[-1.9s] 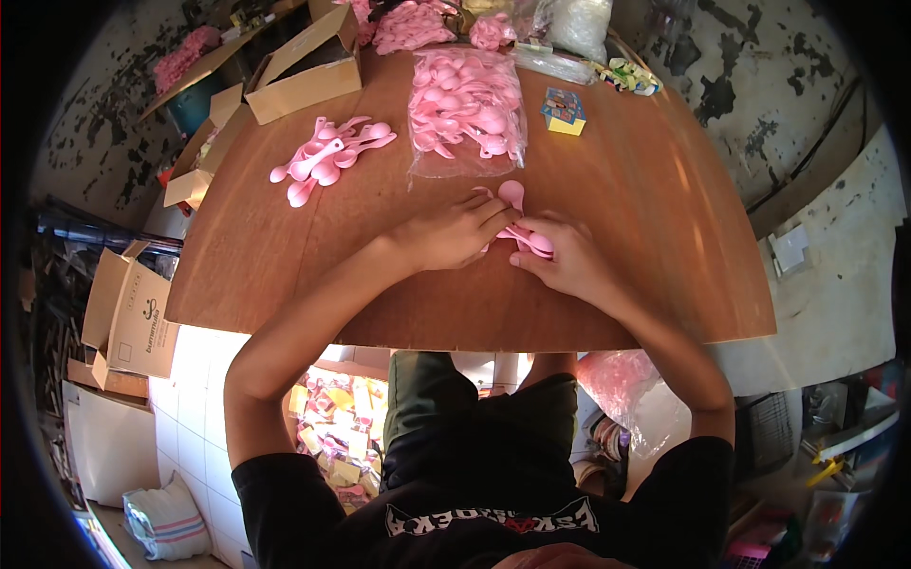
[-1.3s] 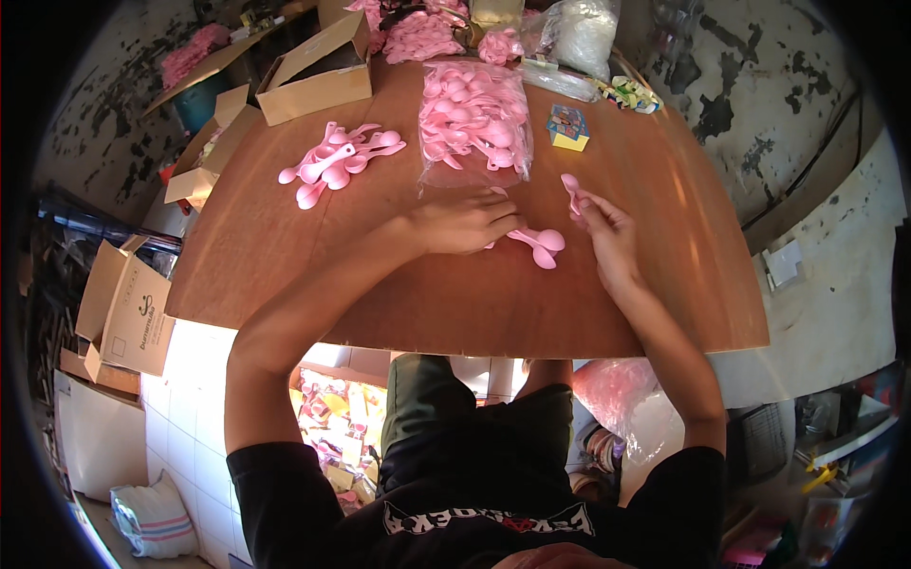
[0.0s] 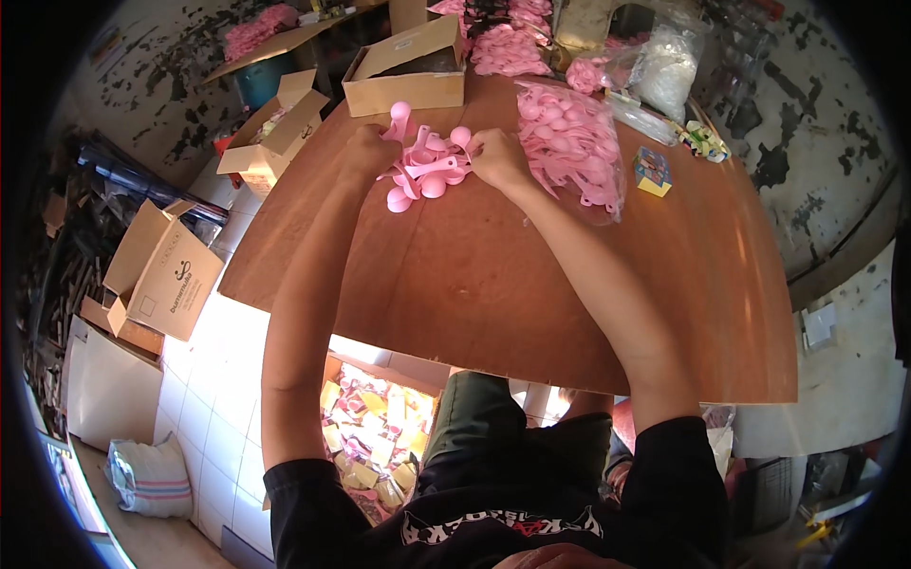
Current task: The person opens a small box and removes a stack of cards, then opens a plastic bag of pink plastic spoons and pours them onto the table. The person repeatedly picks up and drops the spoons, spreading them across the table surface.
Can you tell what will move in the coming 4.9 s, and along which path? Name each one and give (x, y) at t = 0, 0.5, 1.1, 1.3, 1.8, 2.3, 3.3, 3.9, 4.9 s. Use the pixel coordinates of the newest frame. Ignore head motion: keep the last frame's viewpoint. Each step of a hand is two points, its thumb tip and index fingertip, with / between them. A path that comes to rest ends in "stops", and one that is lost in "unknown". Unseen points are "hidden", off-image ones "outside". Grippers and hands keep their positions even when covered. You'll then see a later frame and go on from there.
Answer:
pink plastic spoon: (464, 142) (456, 158) (440, 188) (433, 203) hidden hidden hidden hidden hidden
left hand: (393, 150)/(390, 138) (390, 156)/(388, 148) (387, 157)/(379, 145) (401, 156)/(384, 154) (434, 179)/(417, 145) (671, 458)/(710, 456) (600, 373)/(599, 372) (549, 234)/(552, 216) (614, 215)/(616, 221)
right hand: (473, 155)/(469, 153) (468, 105)/(473, 96) (409, 74)/(412, 67) (432, 212)/(433, 208) (586, 412)/(569, 394) (626, 406)/(612, 386) (564, 180)/(562, 150) (571, 184)/(572, 170) (630, 223)/(622, 215)

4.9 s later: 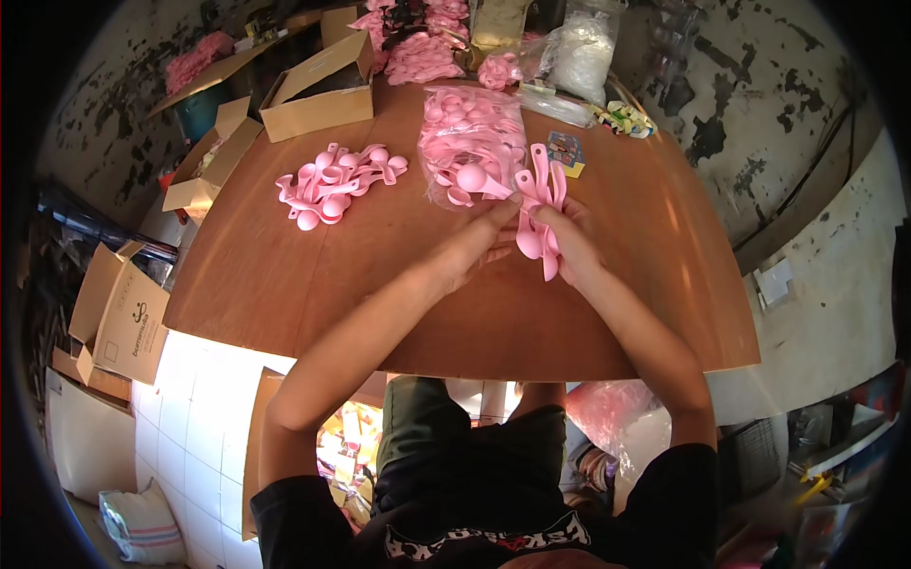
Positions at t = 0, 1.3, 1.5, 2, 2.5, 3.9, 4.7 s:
clear plastic bag of pink spoons: (473, 139) (473, 139) (473, 139) (473, 139) (472, 135) (425, 136) (425, 136)
bunch of pink spoons: (542, 211) (379, 153) (362, 156) hidden hidden hidden hidden
pink plastic spoon: (485, 185) (301, 147) (301, 141) (311, 126) (359, 134) (313, 156) hidden
left hand: (514, 201)/(520, 207) (332, 157)/(336, 161) (333, 156)/(331, 161) (320, 148)/(330, 158) (366, 161)/(380, 163) (360, 175)/(357, 170) (328, 188)/(313, 178)
right hand: (534, 207)/(527, 200) (361, 156)/(369, 150) (350, 161)/(366, 157) (467, 191)/(474, 190) (454, 193)/(465, 181) (364, 140)/(360, 148) (368, 127)/(381, 131)

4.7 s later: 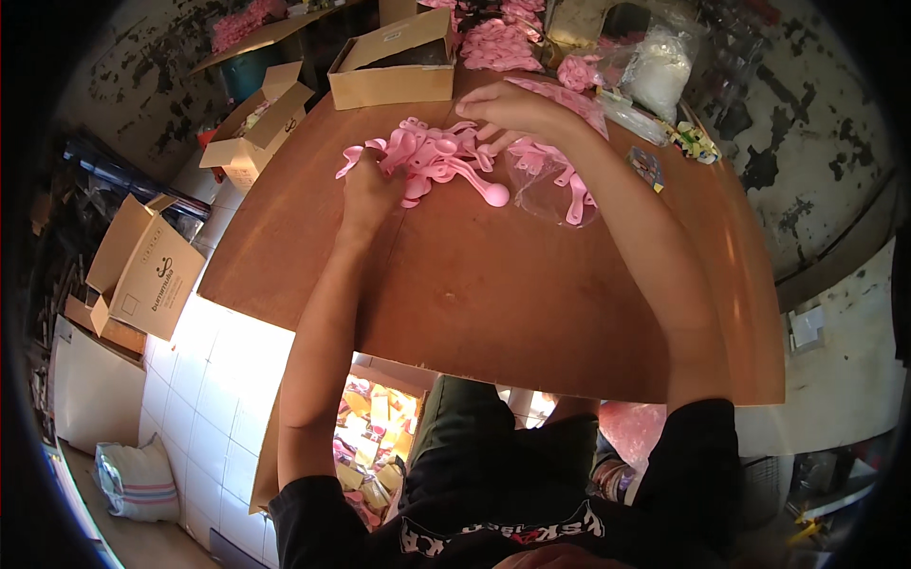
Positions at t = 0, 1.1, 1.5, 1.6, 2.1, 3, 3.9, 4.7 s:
bunch of pink spoons: hidden hidden (548, 205) (560, 213) (619, 216) (552, 213) (365, 128) hidden
pink plastic spoon: hidden (553, 236) (628, 300) stops
left hand: (400, 168)/(382, 154) (400, 171)/(365, 155) (386, 165)/(358, 143) (396, 160)/(374, 133) (576, 235)/(567, 215) (555, 185)/(569, 196) (393, 135)/(371, 120) (405, 150)/(361, 133)
right hand: (458, 111)/(466, 116) (545, 197)/(557, 171) (565, 228)/(557, 199) (572, 231)/(560, 202) (603, 229)/(597, 194) (532, 227)/(521, 185) (426, 174)/(432, 165) (568, 165)/(576, 146)

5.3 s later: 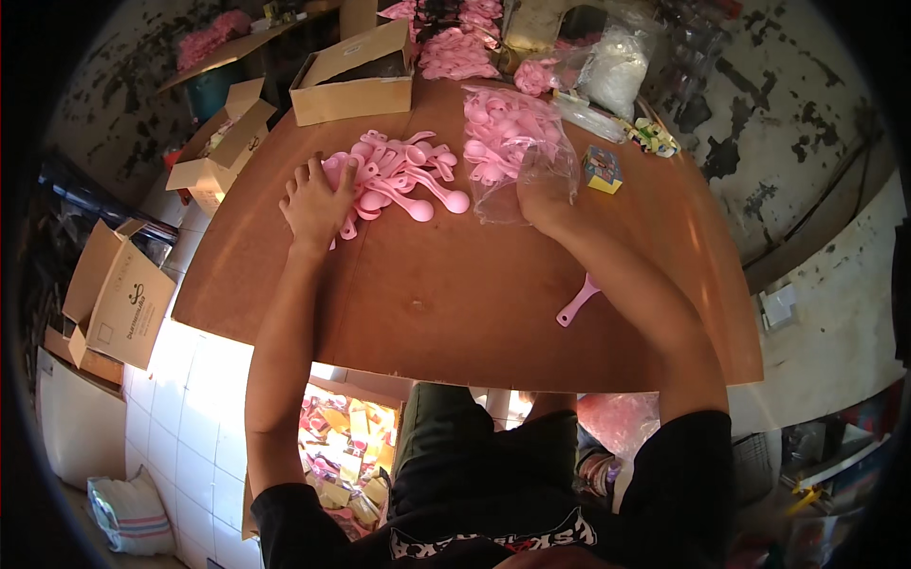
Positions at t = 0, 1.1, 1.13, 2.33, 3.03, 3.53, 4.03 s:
pink plastic spoon: hidden hidden hidden hidden (545, 238) (571, 287) (571, 287)
bunch of pink spoons: hidden (509, 237) (509, 237) (375, 145) hidden hidden hidden
left hand: (354, 165)/(316, 155) (520, 241)/(515, 241) (520, 241)/(516, 242) (354, 166)/(346, 156) (440, 208)/(447, 168) (473, 189)/(467, 184) (467, 188)/(464, 185)
right hand: (530, 177)/(533, 158) (508, 264)/(511, 220) (506, 265)/(512, 219) (391, 164)/(392, 145) (549, 247)/(552, 235) (507, 219)/(500, 205) (486, 204)/(495, 200)

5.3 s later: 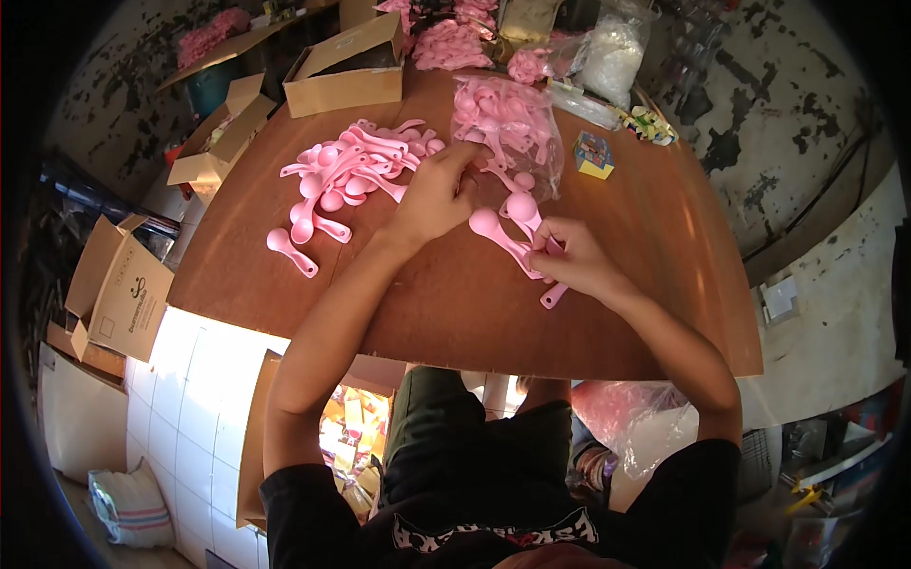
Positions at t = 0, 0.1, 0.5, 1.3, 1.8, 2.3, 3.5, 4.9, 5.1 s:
pink plastic spoon: (555, 293) (555, 293) (555, 293) (555, 293) (555, 293) (555, 293) (555, 293) (584, 283) (585, 262)
bunch of pink spoons: (515, 232) (529, 226) (490, 224) (407, 222) (405, 214) (376, 170) hidden hidden hidden
bunch of pink spoons: hidden hidden hidden hidden hidden hidden (526, 186) (592, 218) (598, 218)
left hand: (466, 183)/(485, 156) (468, 174)/(480, 148) (498, 220)/(514, 223) (406, 201)/(419, 193) (426, 207)/(423, 196) (377, 196)/(368, 162) (348, 223)/(313, 176) (588, 297)/(563, 253) (569, 282)/(564, 256)
right hand: (530, 259)/(540, 252) (540, 257)/(550, 254) (505, 260)/(512, 249) (472, 225)/(453, 215) (519, 193)/(516, 188) (474, 201)/(469, 191) (521, 178)/(513, 168) (589, 217)/(583, 198) (594, 214)/(589, 197)

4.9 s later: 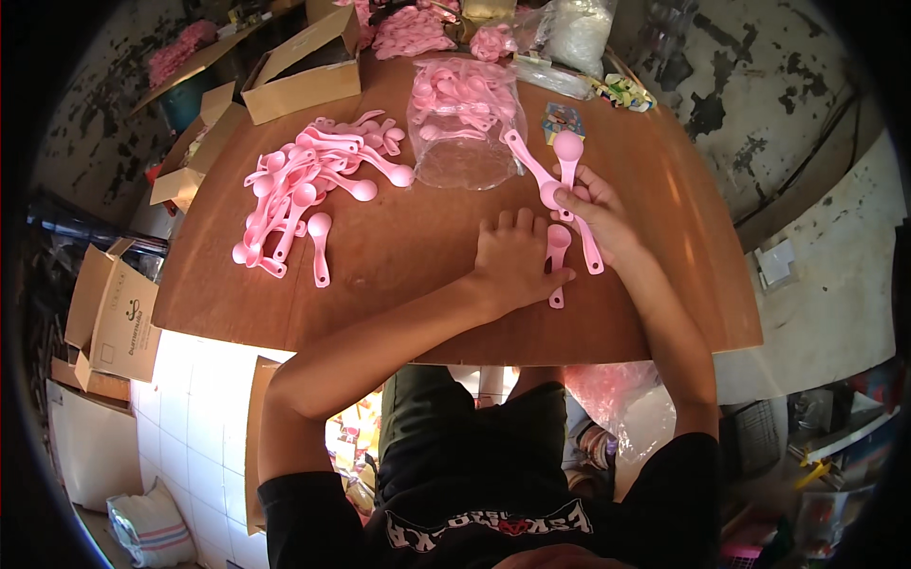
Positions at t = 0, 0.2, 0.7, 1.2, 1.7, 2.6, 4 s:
clear plastic bag of pink spoons: (464, 114) (464, 114) (464, 114) (464, 114) (464, 114) (453, 105) (435, 107)
pink plastic spoon: (558, 262) (556, 239) (367, 199) hidden hidden hidden hidden
bunch of pink spoons: (561, 192) (567, 191) (477, 177) hidden hidden hidden hidden
bunch of pink spoons: hidden hidden hidden hidden hidden (442, 165) (343, 225)
left hand: (564, 276)/(534, 231) (542, 262)/(535, 234) (367, 224)/(370, 192) (278, 159)/(272, 140) (333, 264)/(287, 204) (366, 227)/(326, 175) (367, 216)/(377, 212)
right hand: (557, 191)/(550, 171) (562, 187)/(557, 169) (467, 178)/(463, 153) (316, 124)/(313, 105) (468, 162)/(473, 135) (457, 181)/(453, 151) (477, 189)/(486, 192)

